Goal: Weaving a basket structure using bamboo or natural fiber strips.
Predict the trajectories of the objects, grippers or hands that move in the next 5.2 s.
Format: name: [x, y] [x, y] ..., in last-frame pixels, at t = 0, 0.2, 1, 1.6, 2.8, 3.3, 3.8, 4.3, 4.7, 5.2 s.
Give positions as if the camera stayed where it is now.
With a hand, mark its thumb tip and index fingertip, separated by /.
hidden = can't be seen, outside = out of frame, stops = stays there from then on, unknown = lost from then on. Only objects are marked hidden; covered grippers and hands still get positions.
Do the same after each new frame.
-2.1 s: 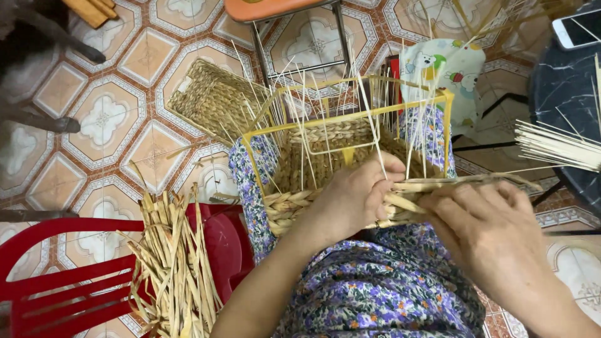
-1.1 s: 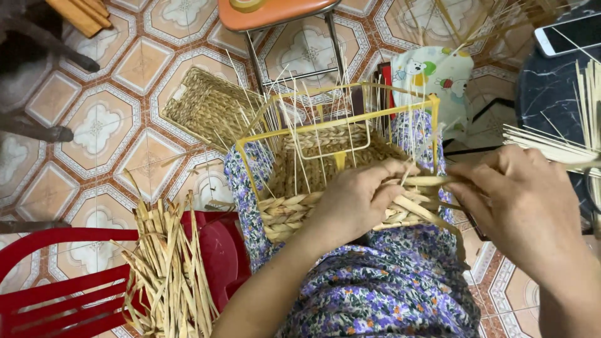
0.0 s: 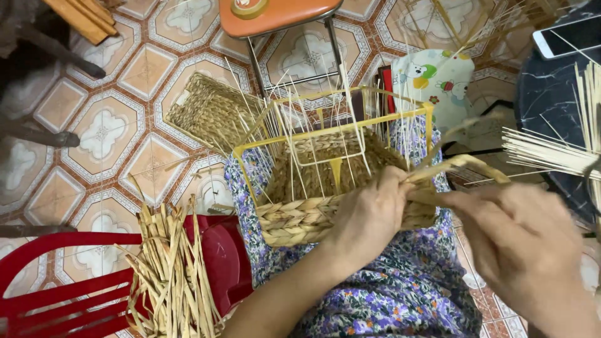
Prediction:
partly woven basket with yellow wire frame: [336, 171] [336, 172] [331, 175] [330, 172] [333, 173] [336, 173] [331, 173] [255, 144] [345, 149] [339, 159]
left hand: [406, 188]/[399, 188] [400, 194]/[398, 188] [411, 189]/[424, 187] [403, 184]/[402, 157] [418, 173]/[412, 184] [419, 193]/[423, 180] [441, 182]/[426, 170] [307, 103]/[299, 102] [235, 173]/[229, 163] [247, 199]/[244, 185]
right hand: [453, 207]/[449, 189] [417, 192]/[414, 169] [445, 206]/[457, 191] [444, 244]/[449, 226] [440, 154]/[436, 149] [482, 188]/[464, 185] [437, 172]/[428, 165] [418, 177]/[419, 154] [452, 146]/[449, 133] [425, 172]/[433, 159]

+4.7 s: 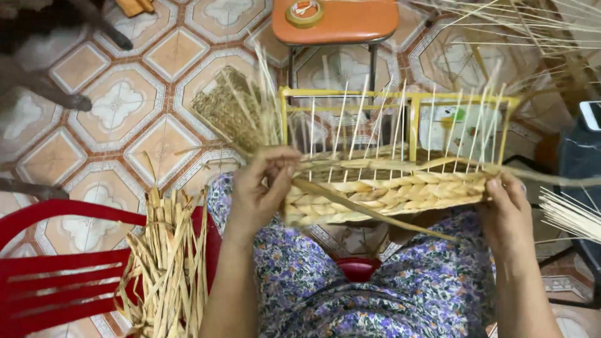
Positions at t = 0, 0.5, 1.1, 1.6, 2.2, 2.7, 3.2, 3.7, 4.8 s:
partly woven basket with yellow wire frame: [393, 164] [379, 172] [366, 175] [362, 170] [361, 172] [349, 173] [342, 175] [345, 171] [327, 172]
left hand: [289, 166]/[288, 154] [279, 193]/[280, 179] [274, 191]/[276, 186] [281, 182]/[282, 180] [282, 179]/[288, 177] [233, 191]/[233, 184] [184, 252]/[175, 250] [171, 246]/[172, 245] [156, 267]/[155, 263]
right hand: [493, 182]/[489, 169] [460, 202]/[470, 191] [312, 204]/[301, 193] [318, 179]/[316, 179] [309, 198]/[307, 191] [316, 215]/[302, 205] [315, 212]/[298, 202] [319, 208]/[301, 199] [359, 145]/[349, 146]

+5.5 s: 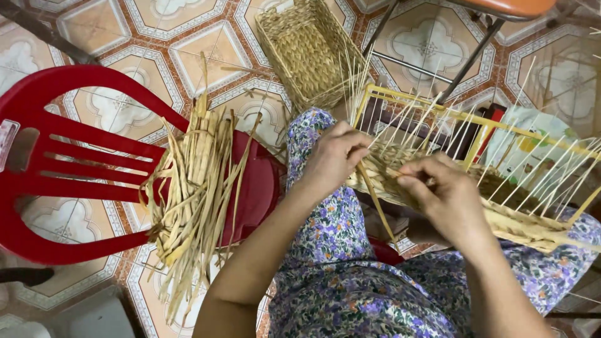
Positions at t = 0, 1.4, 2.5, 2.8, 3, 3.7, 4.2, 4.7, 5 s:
long dried fiber strip: [493, 211] [482, 239] [504, 213] [500, 115] [504, 131] [504, 218] [506, 214] [496, 239] hidden
left hand: [368, 153]/[367, 145] [369, 152]/[371, 149] [387, 167]/[385, 161] [389, 162]/[382, 159] [385, 164]/[382, 160] [391, 150]/[394, 149] [402, 172]/[400, 166] [395, 169]/[400, 156] [399, 162]/[399, 167]
right hand: [403, 182]/[404, 173] [388, 160]/[386, 151] [410, 187]/[416, 183] [417, 176]/[418, 165] [411, 167]/[411, 153] [430, 192]/[436, 186] [426, 192]/[423, 186] [423, 169]/[423, 170] [435, 179]/[427, 178]

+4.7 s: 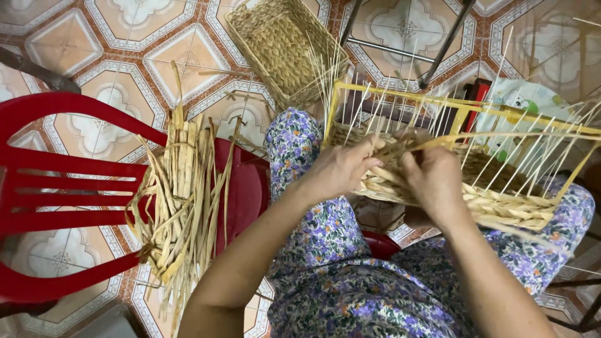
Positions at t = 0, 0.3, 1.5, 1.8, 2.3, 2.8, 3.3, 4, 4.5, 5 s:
partly woven basket with yellow wire frame: [447, 161] [444, 160] [444, 167] [423, 158] [420, 158] [414, 161] [440, 170] [440, 170] [440, 170] [435, 166]
long dried fiber strip: hidden hidden hidden hidden hidden [180, 172] [306, 193] [371, 189] [425, 195] [485, 202]
left hand: [373, 162]/[378, 148] [377, 154]/[379, 159] [387, 164]/[390, 147] [322, 158]/[324, 144] [192, 186]/[186, 182] [186, 175]/[191, 169] [283, 198]/[292, 192] [363, 214]/[364, 201] [344, 227]/[350, 221] [378, 169]/[375, 160]
right hand: [402, 159]/[403, 159] [412, 168]/[405, 168] [399, 210]/[401, 179] [399, 205]/[404, 181] [398, 206]/[405, 178] [382, 194]/[385, 175] [357, 165]/[346, 161] [397, 172]/[393, 160] unknown

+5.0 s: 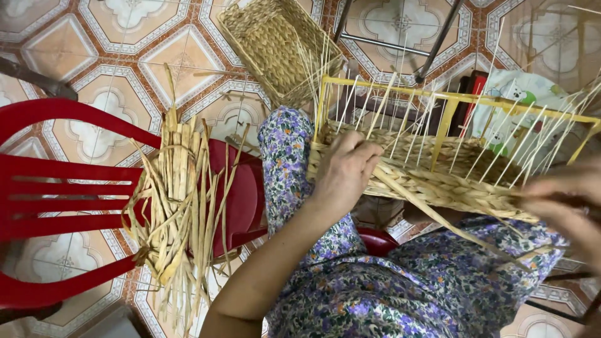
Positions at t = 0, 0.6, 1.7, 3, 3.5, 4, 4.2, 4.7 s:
long dried fiber strip: [488, 190] [492, 179] [460, 77] [522, 186] [519, 125] [539, 188] [486, 207] [511, 214]
left hand: [378, 161]/[375, 152] [370, 175]/[363, 173] [377, 157]/[375, 157] [402, 175]/[396, 173] [396, 162]/[400, 152] [406, 167]/[412, 164] [408, 158]/[406, 159] [411, 157]/[405, 152]
right hand: [483, 202]/[478, 191] [385, 167]/[384, 154] [398, 162]/[396, 155] [421, 177]/[422, 165] [430, 159]/[425, 153] [446, 187]/[456, 157] [451, 189]/[459, 179] [433, 212]/[439, 206]

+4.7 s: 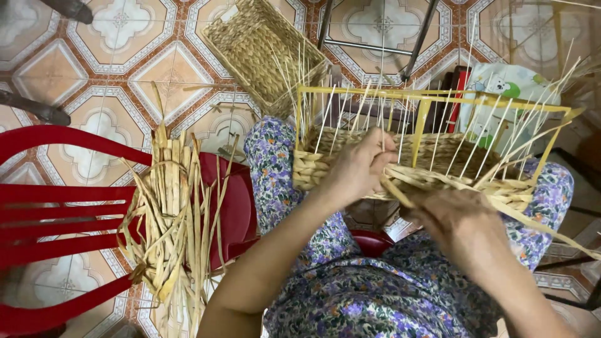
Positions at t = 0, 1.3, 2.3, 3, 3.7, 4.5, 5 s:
left hand: [393, 154]/[388, 149] [391, 148]/[390, 136] [409, 162]/[397, 156] [408, 172]/[399, 168] [403, 160]/[402, 163] [383, 153]/[388, 147] [397, 184]/[425, 169]
right hand: [419, 207]/[424, 200] [426, 196]/[440, 179] unknown

